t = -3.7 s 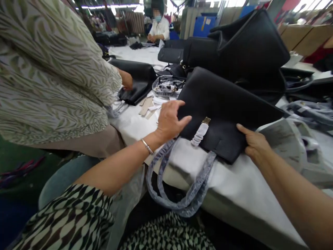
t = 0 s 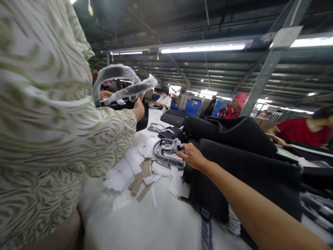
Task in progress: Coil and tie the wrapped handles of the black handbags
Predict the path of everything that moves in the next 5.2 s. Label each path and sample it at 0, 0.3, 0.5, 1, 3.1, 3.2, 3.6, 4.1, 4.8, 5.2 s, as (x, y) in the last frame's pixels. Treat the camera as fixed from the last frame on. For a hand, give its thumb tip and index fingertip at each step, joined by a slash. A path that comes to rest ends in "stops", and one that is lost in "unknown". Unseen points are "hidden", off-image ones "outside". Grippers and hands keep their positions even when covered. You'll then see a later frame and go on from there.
black handbag with wrapped handles: (245, 191) (245, 191) (250, 192) (248, 192) hidden (253, 196) (243, 192) (247, 197) (245, 195) (244, 191)
coiled plastic-wrapped strap: (177, 147) (238, 181) outside outside hidden outside outside outside outside outside
paper strip: hidden hidden hidden hidden (145, 194) (159, 207) hidden hidden hidden hidden
right hand: (178, 156)/(182, 156) (239, 201)/(241, 194) outside outside (149, 197)/(149, 199) (168, 195)/(168, 193) unknown

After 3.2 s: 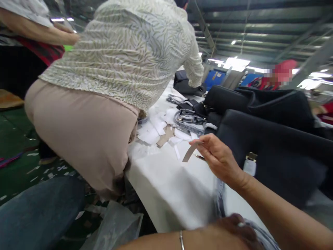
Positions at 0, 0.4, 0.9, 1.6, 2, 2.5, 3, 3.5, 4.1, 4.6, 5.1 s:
black handbag with wrapped handles: (276, 160) (265, 156) (269, 160) (266, 159) (266, 156) (265, 157) (269, 159) (269, 159) (274, 162) (269, 158) (267, 158)
coiled plastic-wrapped strap: (255, 233) (280, 246) outside outside outside outside outside outside outside outside outside
paper strip: (189, 153) outside outside outside outside outside outside outside outside outside outside
left hand: outside outside outside outside outside outside outside outside outside outside outside/(269, 247)
right hand: (197, 145)/(197, 144) outside outside outside outside outside outside outside outside outside outside

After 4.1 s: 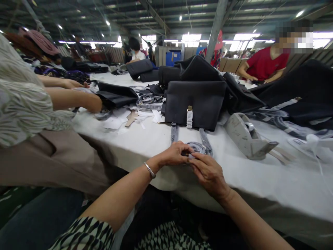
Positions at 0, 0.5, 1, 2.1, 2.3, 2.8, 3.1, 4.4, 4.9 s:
left hand: (192, 161)/(194, 156) (188, 150)/(188, 153) (190, 154)/(194, 146) (192, 157)/(194, 155) (191, 157)/(193, 156) (191, 158)/(193, 156) (192, 157)/(191, 156) (191, 164)/(190, 157) (190, 165)/(190, 157)
right hand: (194, 164)/(190, 161) (195, 153)/(195, 156) (193, 152)/(196, 149) (193, 149)/(196, 151) (193, 147)/(197, 151) (193, 146)/(196, 152) (194, 151)/(194, 155) (194, 162)/(191, 160) (197, 164)/(194, 162)

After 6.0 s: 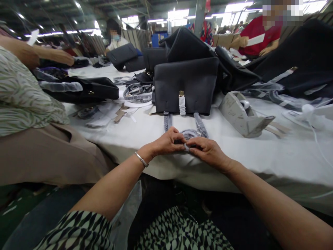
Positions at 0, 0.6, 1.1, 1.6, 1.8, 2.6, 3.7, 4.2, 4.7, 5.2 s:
coiled plastic-wrapped strap: (190, 137) (190, 138) (187, 140) (186, 141) (186, 140) (186, 141) (192, 138) (190, 131) (188, 130) (190, 132)
paper strip: (186, 147) (188, 147) (187, 146) (186, 145) (186, 145) (186, 147) (186, 144) (180, 137) (176, 133) (180, 137)
piece of clear tape: hidden hidden hidden hidden hidden hidden (185, 147) (183, 141) (178, 136) hidden
left hand: (185, 149)/(186, 144) (185, 152)/(185, 146) (182, 148)/(185, 145) (181, 148)/(184, 144) (182, 148)/(184, 144) (183, 148)/(185, 143) (184, 148)/(188, 143) (180, 141)/(181, 133) (175, 136)/(178, 131) (180, 140)/(182, 134)
right hand: (191, 149)/(187, 146) (191, 149)/(187, 144) (236, 116)/(232, 115) (253, 109)/(257, 113) (259, 109)/(262, 110) unknown

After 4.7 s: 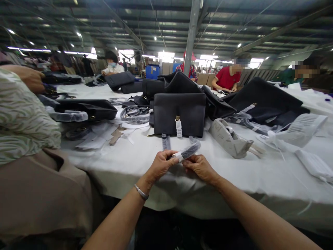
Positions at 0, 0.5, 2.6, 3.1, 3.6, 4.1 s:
black handbag with wrapped handles: (179, 115) (181, 114) (288, 89) (305, 98) stops
coiled plastic-wrapped strap: (186, 152) (188, 154) (291, 113) (274, 122) hidden hidden
black handbag with wrapped handles: (219, 104) (219, 104) (219, 104) (219, 103) (225, 90) (245, 27)
left hand: (180, 159)/(180, 155) (183, 164)/(184, 157) (299, 109)/(301, 94) (192, 124)/(189, 125) (191, 129)/(191, 130) (159, 79)/(175, 88)
right hand: (182, 162)/(185, 165) (188, 162)/(191, 166) (302, 69)/(313, 59) (228, 105)/(230, 109) (236, 87)/(239, 87) (264, 45)/(267, 39)

